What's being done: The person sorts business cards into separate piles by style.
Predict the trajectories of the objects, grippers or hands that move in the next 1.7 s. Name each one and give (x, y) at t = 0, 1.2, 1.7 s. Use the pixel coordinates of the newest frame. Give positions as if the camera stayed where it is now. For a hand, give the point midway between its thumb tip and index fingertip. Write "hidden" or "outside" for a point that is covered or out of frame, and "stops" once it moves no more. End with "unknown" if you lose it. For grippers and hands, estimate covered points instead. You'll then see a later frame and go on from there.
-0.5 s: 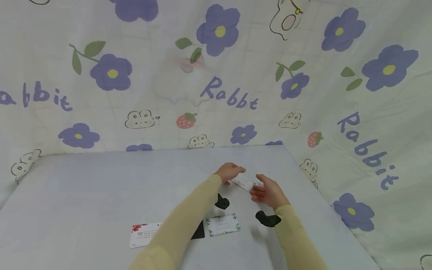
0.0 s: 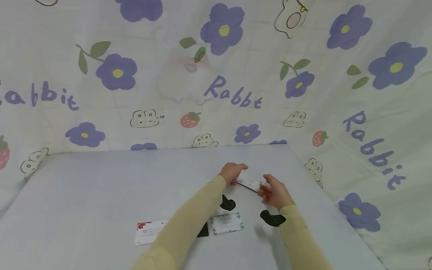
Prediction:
white patterned business card: (249, 182) (228, 214) (226, 221)
left hand: (245, 166) (214, 196) (213, 204)
right hand: (264, 175) (246, 194) (242, 200)

